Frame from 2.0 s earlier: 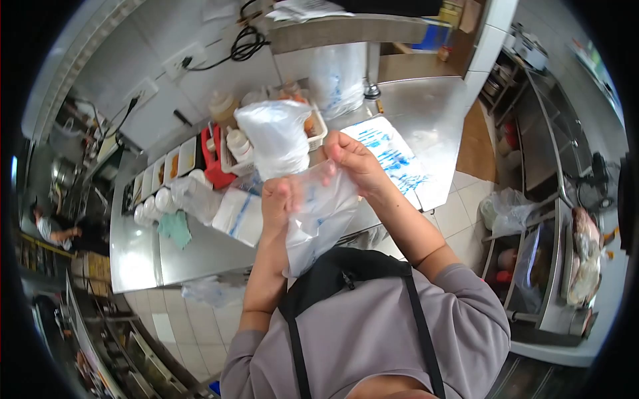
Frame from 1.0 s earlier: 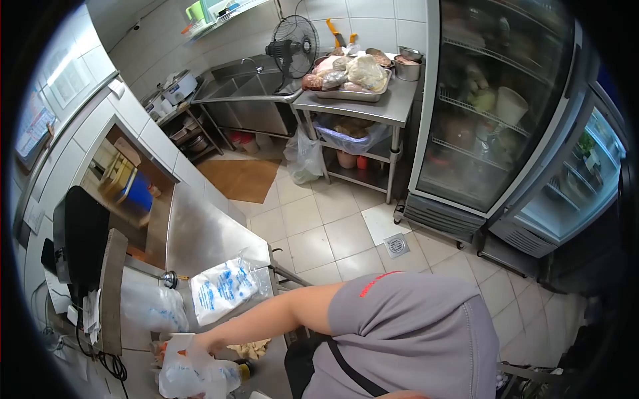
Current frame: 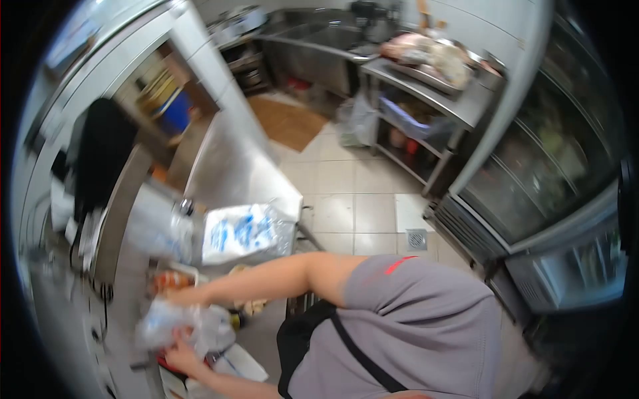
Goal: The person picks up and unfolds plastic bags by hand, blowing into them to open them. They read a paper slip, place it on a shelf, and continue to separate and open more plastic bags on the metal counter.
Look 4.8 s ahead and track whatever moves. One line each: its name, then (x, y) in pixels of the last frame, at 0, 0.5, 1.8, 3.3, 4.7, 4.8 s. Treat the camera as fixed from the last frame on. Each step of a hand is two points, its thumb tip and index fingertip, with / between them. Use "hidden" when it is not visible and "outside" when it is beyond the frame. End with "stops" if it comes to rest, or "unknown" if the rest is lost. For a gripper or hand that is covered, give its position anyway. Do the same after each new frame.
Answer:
small clear plastic bag: (205, 329) (246, 343) (246, 343) (210, 346) (165, 320) (167, 318)
bottle covered with a stack of plastic bags: (180, 327) (178, 330) (168, 348) (168, 348) (186, 329) (187, 326)
left hand: (174, 327)/(177, 332) (178, 359)/(167, 357) (205, 360)/(203, 371) (157, 375)/(169, 370) (155, 324)/(134, 334) (171, 316)/(148, 327)
right hand: (186, 329)/(169, 318) (188, 326)/(175, 314) (208, 308)/(198, 297) (147, 285)/(158, 294) (188, 328)/(168, 315) (187, 325)/(165, 311)

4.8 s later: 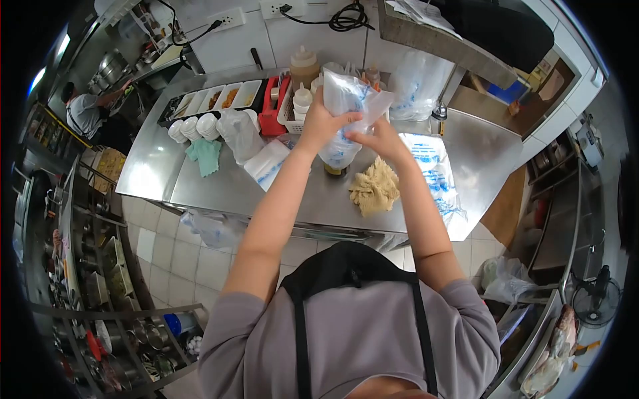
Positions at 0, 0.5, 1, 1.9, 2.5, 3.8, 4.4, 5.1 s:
small clear plastic bag: (352, 105) (340, 114) (502, 181) (438, 97) (445, 87) stops
bottle covered with a stack of plastic bags: (344, 128) (342, 135) (484, 180) (432, 112) (432, 106) stops
large blue-printed pack of plastic bags: (431, 175) (431, 175) (427, 159) (423, 209) (351, 240) (250, 257) (241, 196) (160, 197)
wide stack of opened plastic bags: (417, 87) (417, 87) (417, 87) (417, 87) (417, 87) hidden (477, 164) (469, 166)
left hand: (359, 112)/(334, 79) (353, 135)/(344, 106) (408, 194)/(406, 175) (398, 236)/(409, 231) (294, 229)/(287, 210) (210, 259)/(194, 258) (196, 207)/(193, 201) (133, 227)/(124, 216)
right hand: (350, 130)/(357, 102) (320, 107)/(331, 90) (517, 157)/(526, 160) (429, 76)/(433, 70) (440, 120)/(441, 117) (450, 67)/(446, 61) (499, 148)/(503, 142) (330, 139)/(332, 131)

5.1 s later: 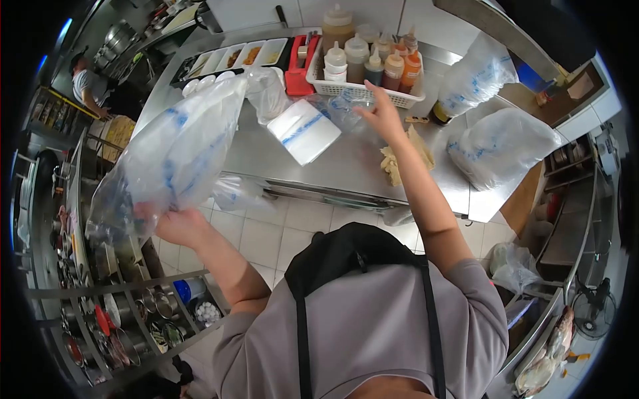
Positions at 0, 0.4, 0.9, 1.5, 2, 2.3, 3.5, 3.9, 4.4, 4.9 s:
large blue-printed pack of plastic bags: (175, 160) (298, 135) (355, 153) stops
small clear wrapper with blue print: (346, 108) (399, 106) (426, 176) (428, 217) (444, 251) (355, 180) (234, 182) (248, 190) (276, 177) (265, 160)
flat bundle of small bags with a blue stripe: (304, 132) (304, 132) (304, 132) (304, 132) (304, 132) (304, 132) (357, 110) (361, 128) (315, 111) (314, 120)
left hand: (143, 196)/(133, 185) (287, 168)/(271, 152) (429, 198)/(422, 122) (440, 216)/(439, 219) (455, 235)/(453, 238) (305, 146)/(310, 136) (223, 154)/(221, 157) (233, 156)/(236, 153) (245, 144)/(247, 139) (249, 144)/(259, 126)
right hand: (368, 102)/(370, 93) (431, 88)/(438, 87) (421, 168)/(424, 162) (478, 198)/(492, 175) (430, 270)/(462, 240) (393, 204)/(384, 188) (374, 116)/(373, 107) (381, 124)/(372, 111) (341, 98)/(317, 88) (333, 104)/(304, 96)

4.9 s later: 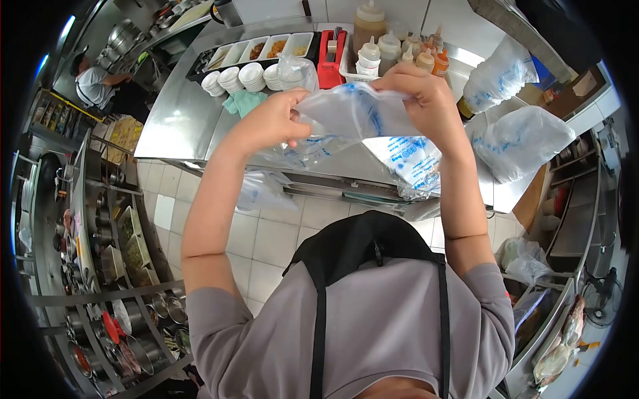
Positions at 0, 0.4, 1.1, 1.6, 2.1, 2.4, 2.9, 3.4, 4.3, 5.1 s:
large blue-printed pack of plastic bags: (407, 160) (407, 160) (407, 160) (407, 160) (407, 160) (407, 160) (407, 160) (407, 160) (401, 132) (377, 138)
small clear wrapper with blue print: (310, 150) (318, 151) (286, 84) (286, 92) (322, 99) (344, 123) (309, 164) (263, 129) stops
flat bundle of small bags with a blue stripe: (361, 110) (367, 111) (360, 109) (335, 100) (341, 101) (345, 128) (306, 176) (259, 129) stops
left hand: (309, 127)/(314, 110) (313, 108)/(325, 99) (336, 68)/(343, 45) (379, 85)/(379, 69) (390, 89)/(386, 87) (314, 80)/(312, 85) (285, 169)/(298, 171) (248, 121)/(224, 113) (413, 163)/(410, 157) (448, 155)/(458, 122)
right hand: (404, 91)/(381, 80) (394, 84)/(369, 79) (369, 77)/(359, 74) (380, 90)/(371, 91) (374, 97)/(365, 96) (374, 127)/(374, 104) (314, 137)/(323, 131) (419, 120)/(415, 115) (451, 176)/(445, 170) (540, 140)/(544, 135)

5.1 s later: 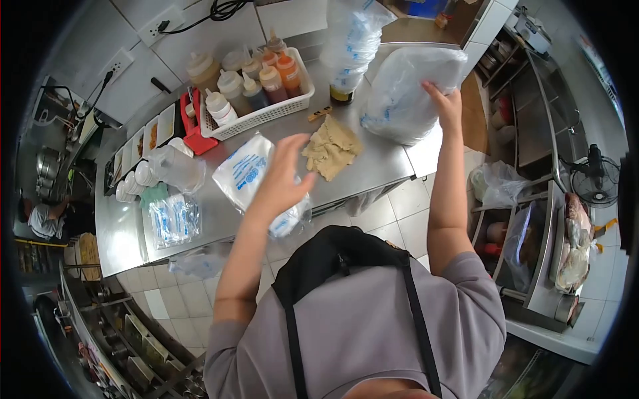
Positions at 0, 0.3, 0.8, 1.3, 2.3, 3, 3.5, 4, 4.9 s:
wide stack of opened plastic bags: (411, 95) (402, 100) (391, 106) (396, 103) (390, 104) stops
crumpled yellow cloth: (332, 148) (332, 148) (332, 148) (332, 148) (291, 135) stops
left hand: (311, 174)/(303, 134) (392, 119)/(368, 88) (346, 96)/(350, 100) (407, 93)/(394, 69) (264, 209)/(261, 194) (278, 195)/(263, 183) (207, 184)/(213, 184) (203, 189)/(204, 189) (204, 179)/(196, 186)
right hand: (426, 84)/(431, 74) (416, 95)/(416, 77) (402, 118)/(420, 99) (391, 110)/(420, 81) (298, 141)/(289, 137) (265, 201)/(253, 193) (268, 191)/(263, 183) (264, 195)/(257, 185) (360, 118)/(351, 118)

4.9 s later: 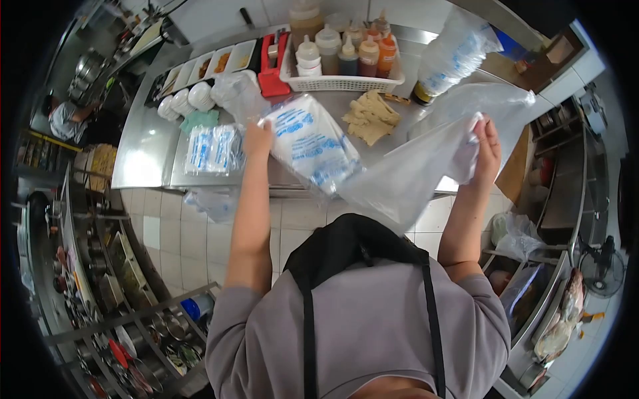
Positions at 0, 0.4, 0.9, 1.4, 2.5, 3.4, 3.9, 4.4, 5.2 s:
wide stack of opened plastic bags: (479, 112) (479, 112) (479, 112) (479, 112) (479, 112) (479, 112) (479, 112) (479, 112) (465, 127)
large clear plastic bag: (414, 178) (403, 146) (347, 130) (323, 153) (358, 204) (472, 239) (477, 248) (486, 138) (466, 111)
left hand: (267, 120)/(254, 125) (399, 142)/(385, 115) (326, 112)/(338, 103) (314, 132)/(318, 125) (405, 173)/(400, 162) (456, 231)/(444, 216) (458, 220)/(441, 249) (466, 96)/(470, 101) (439, 153)/(429, 131)
right hand: (470, 121)/(462, 117) (438, 96)/(427, 91) (375, 160)/(385, 105) (364, 134)/(360, 111) (425, 160)/(424, 170) (560, 202)/(548, 207) (542, 181)/(530, 182) (529, 99)/(519, 89) (458, 147)/(483, 130)

